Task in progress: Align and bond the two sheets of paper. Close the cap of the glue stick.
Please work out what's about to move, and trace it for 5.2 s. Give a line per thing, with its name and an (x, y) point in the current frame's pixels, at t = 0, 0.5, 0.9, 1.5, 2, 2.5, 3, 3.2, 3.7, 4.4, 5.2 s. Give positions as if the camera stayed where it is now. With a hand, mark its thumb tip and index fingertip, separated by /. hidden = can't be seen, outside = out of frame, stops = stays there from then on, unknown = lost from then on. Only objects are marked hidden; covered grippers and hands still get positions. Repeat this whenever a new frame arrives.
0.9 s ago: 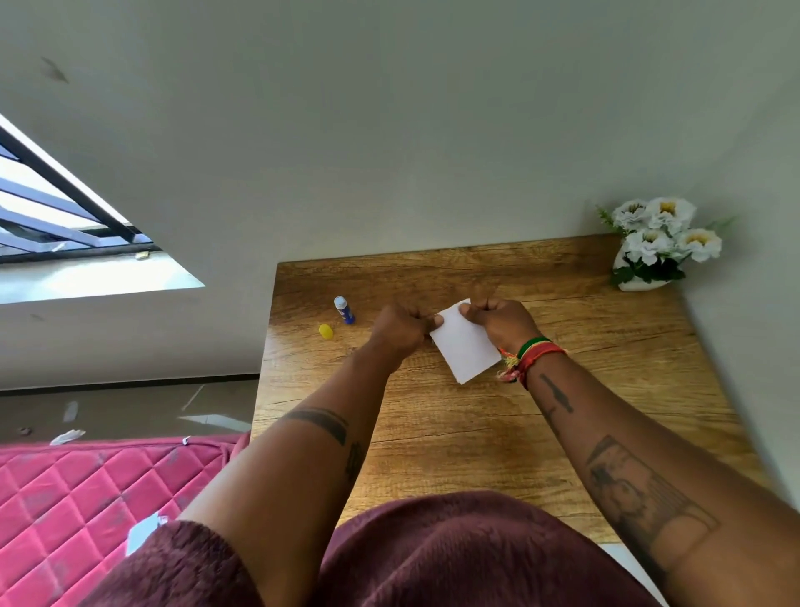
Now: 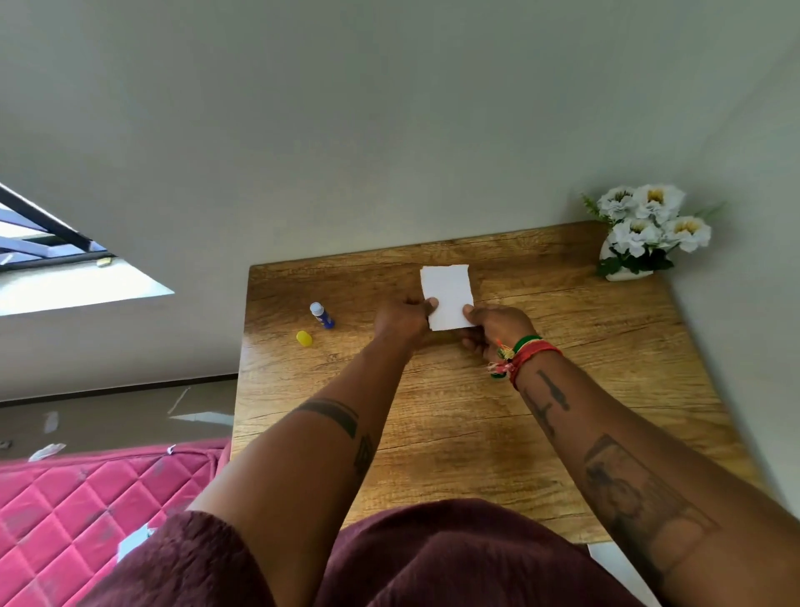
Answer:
blue glue stick: (322, 315) (322, 315) (322, 315) (322, 315) (328, 309) (411, 265) (444, 242) (442, 240) (441, 234) (422, 244) (273, 337)
left hand: (435, 300)/(426, 302) (430, 297)/(425, 288) (417, 299)/(418, 295) (318, 339)/(315, 344) (311, 328)/(309, 329) (404, 262)/(404, 255) (446, 245)/(449, 243) (443, 243)/(447, 239) (443, 238)/(440, 229) (422, 248)/(422, 239) (272, 339)/(271, 331)
right hand: (461, 312)/(463, 318) (464, 294)/(465, 294) (453, 298)/(457, 300) (340, 331)/(346, 317) (323, 321)/(330, 312) (411, 268)/(407, 261) (452, 265)/(441, 264) (440, 265)/(445, 266) (435, 266)/(448, 260) (427, 274)/(434, 269) (296, 346)/(296, 331)

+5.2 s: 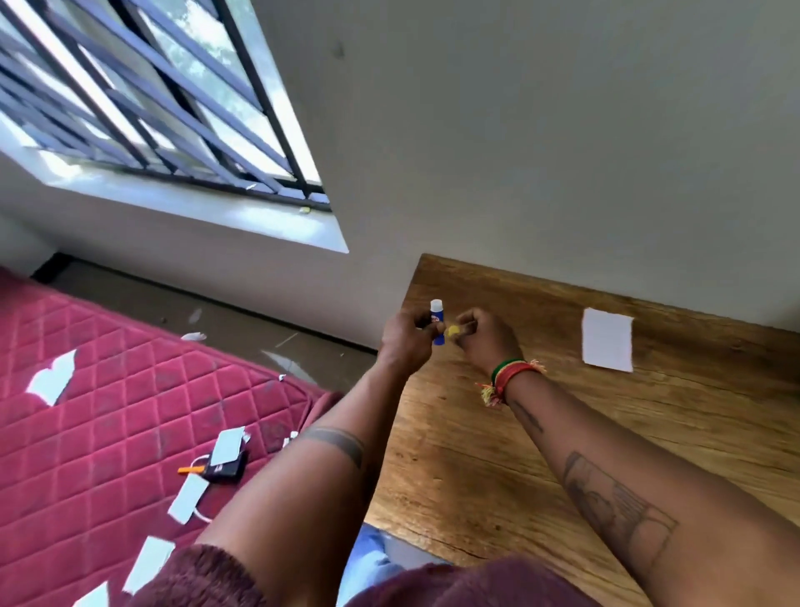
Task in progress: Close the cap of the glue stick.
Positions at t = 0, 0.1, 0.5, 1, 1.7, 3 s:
blue glue stick: (438, 322) (421, 330) (446, 330) (566, 331) (649, 351) (756, 367)
yellow glue cap: (454, 332) (452, 330) (473, 323) (582, 310) (659, 320) (753, 355)
left hand: (440, 322)/(438, 316) (426, 330)/(422, 322) (448, 331)/(449, 329) (556, 334)/(560, 336) (644, 339)/(643, 346) (715, 352)/(722, 341)
right hand: (453, 337)/(456, 324) (439, 341)/(445, 320) (471, 323)/(479, 312) (585, 315)/(583, 301) (618, 375)/(660, 302) (735, 371)/(742, 365)

